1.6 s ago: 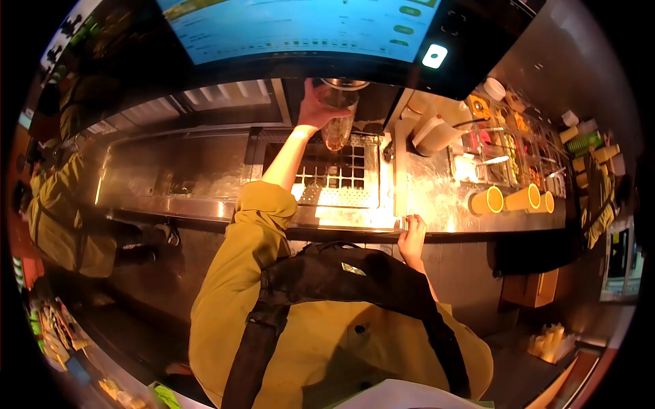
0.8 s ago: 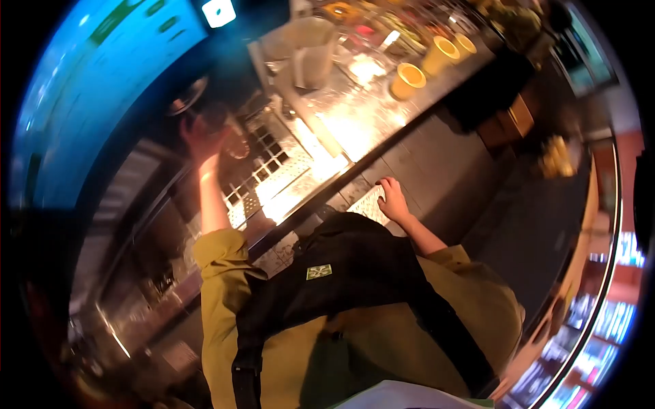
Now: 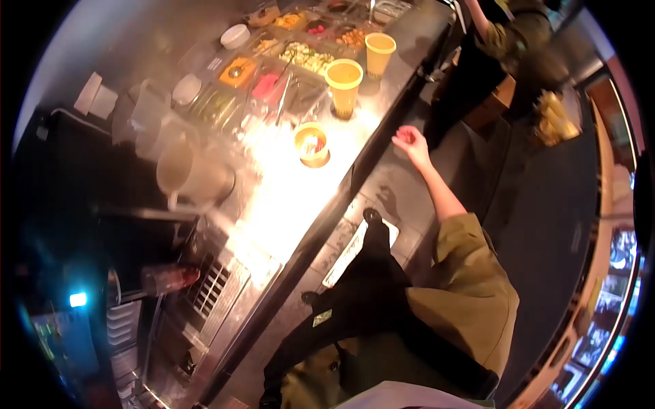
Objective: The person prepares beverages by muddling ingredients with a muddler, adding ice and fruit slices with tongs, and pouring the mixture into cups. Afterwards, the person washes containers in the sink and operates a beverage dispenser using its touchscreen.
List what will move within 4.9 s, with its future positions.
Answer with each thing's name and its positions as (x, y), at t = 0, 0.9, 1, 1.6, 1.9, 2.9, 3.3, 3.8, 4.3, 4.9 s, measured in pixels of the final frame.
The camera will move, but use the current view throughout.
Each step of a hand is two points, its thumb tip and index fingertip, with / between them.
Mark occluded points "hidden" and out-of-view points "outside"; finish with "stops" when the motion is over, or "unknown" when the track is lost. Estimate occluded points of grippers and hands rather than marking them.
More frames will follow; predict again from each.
yellow paper cup: (344, 86) (335, 108) (278, 185) outside outside outside outside (167, 394) (173, 406) outside
metal ice scoop: hidden hidden hidden hidden (191, 365) (185, 336) (156, 338) (164, 284) (177, 302) (185, 374)
left hand: (286, 335)/(278, 331) (343, 175)/(317, 163) (300, 229)/(266, 214) outside outside outside outside (169, 404)/(154, 401) outside (184, 408)/outside
right hand: (393, 141)/(399, 131) (351, 132)/(369, 99) (303, 193)/(313, 157) (205, 377)/(201, 372) (188, 366)/(191, 366) (186, 336)/(183, 331) (167, 352)/(162, 343) (170, 311)/(173, 309) (188, 327)/(177, 316) (185, 375)/(180, 372)

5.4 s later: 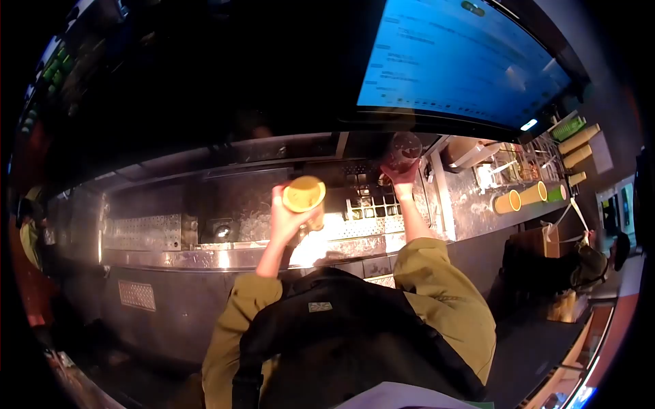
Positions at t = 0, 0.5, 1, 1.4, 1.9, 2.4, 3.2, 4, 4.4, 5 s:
clear plastic shaker cup: (402, 155) (428, 191) (440, 200) (439, 199) (435, 197) (275, 240) (85, 276) (89, 228) hidden hidden
yellow paper cup: (305, 199) (386, 196) (401, 203) (396, 202) (384, 208) (243, 271) (98, 344) (57, 311) (48, 308) (57, 348)
left hand: (317, 209)/(292, 184) (393, 212)/(373, 171) (404, 218)/(394, 177) (403, 218)/(392, 178) (392, 222)/(373, 183) (261, 278)/(217, 251) (102, 341)/(92, 345) (58, 307)/(54, 316) (49, 306)/(46, 312) unknown
right hand: (382, 167)/(411, 149) (430, 205)/(425, 170) (445, 212)/(438, 180) (446, 209)/(436, 179) (443, 210)/(427, 180) (293, 258)/(271, 213) (94, 284)/(80, 257) (82, 227)/(83, 215) (79, 246)/(79, 238) (72, 267)/(73, 261)

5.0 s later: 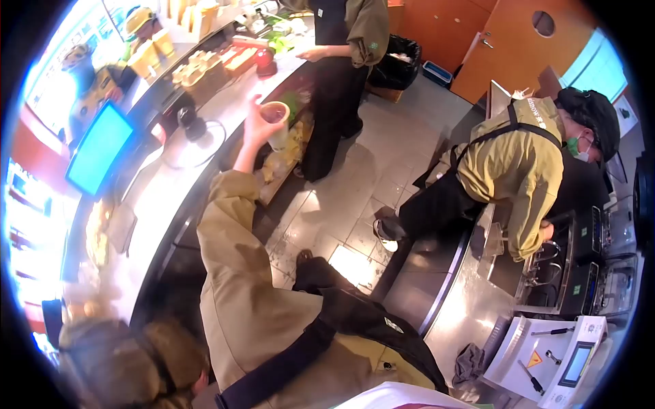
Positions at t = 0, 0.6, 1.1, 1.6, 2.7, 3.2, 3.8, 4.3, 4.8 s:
clear plastic shaker cup: hidden hidden (402, 405) outside (405, 401) (410, 402) (417, 405) (428, 399) (418, 407)
left hand: (284, 122)/(262, 97) (265, 61)/(255, 50) (340, 247)/(331, 242) outside outside outside outside (453, 405)/outside outside
right hand: (408, 320)/(416, 320) (359, 368)/(362, 373) outside outside outside outside outside outside outside

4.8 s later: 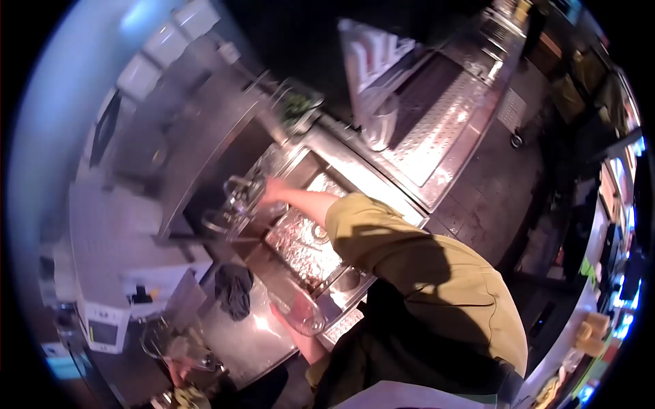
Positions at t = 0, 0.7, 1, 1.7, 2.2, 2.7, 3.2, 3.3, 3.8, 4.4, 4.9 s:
clear plastic shaker cup: (292, 300) (442, 96) (428, 86) (430, 82) (430, 82) (430, 82) (430, 82) (430, 82) (430, 82) hidden hidden
small clear shaker lid: (371, 178) (466, 113) hidden hidden hidden hidden hidden hidden hidden hidden hidden
clear square blender jar: hidden hidden hidden (137, 149) (137, 149) (137, 149) (177, 165) (227, 194) (548, 133) (553, 67) (524, 19)
black square blender lid: hidden hidden hidden (104, 132) (104, 132) (104, 132) (116, 139) (137, 197) (410, 179) (447, 140) (478, 105)
left hand: (269, 306)/(289, 289) (452, 91)/(432, 81) (445, 79)/(411, 73) (293, 152)/(263, 179) (120, 174)/(94, 191) (136, 132)/(95, 148) (124, 147)/(118, 156) (98, 248)/(101, 239) (387, 189)/(400, 196) (554, 64)/(551, 78) (521, 14)/(522, 17)
right hand: (261, 201)/(269, 176) (464, 126)/(463, 102) (495, 111)/(494, 89) (506, 169)/(507, 170) (464, 180)/(468, 183) (347, 182)/(340, 176) (182, 176)/(196, 165) (256, 180)/(274, 163) (559, 143)/(561, 152) (560, 78)/(558, 83) (551, 29)/(549, 27)

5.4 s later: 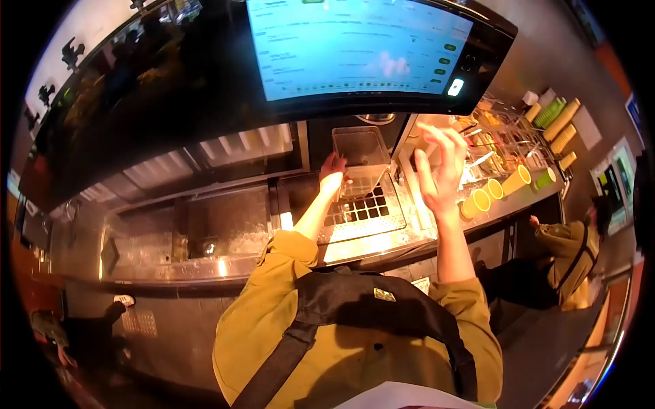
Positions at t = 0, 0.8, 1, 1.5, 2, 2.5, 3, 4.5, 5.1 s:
left hand: (343, 155)/(339, 154) (357, 176)/(334, 160) stops
right hand: (420, 151)/(426, 128) (401, 128)/(412, 111) (382, 118)/(398, 89) (385, 100)/(397, 72) (376, 110)/(380, 94) (389, 91)/(396, 69) (392, 84)/(400, 62) (422, 105)/(431, 96) (390, 125)/(391, 113)

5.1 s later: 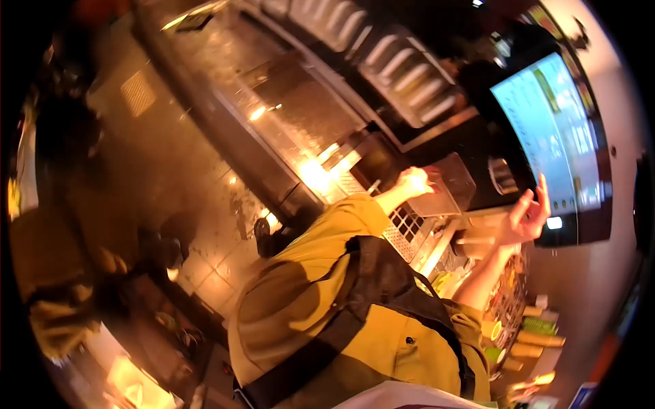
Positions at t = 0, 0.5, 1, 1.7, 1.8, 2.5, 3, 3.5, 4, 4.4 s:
right hand: (530, 191)/(539, 187) (531, 182)/(542, 177) (537, 184)/(546, 180) (533, 182)/(542, 177) (534, 181)/(542, 177) (558, 212)/(566, 210) (548, 217)/(553, 214) (538, 177)/(549, 170) (536, 181)/(544, 176) (537, 181)/(545, 176)

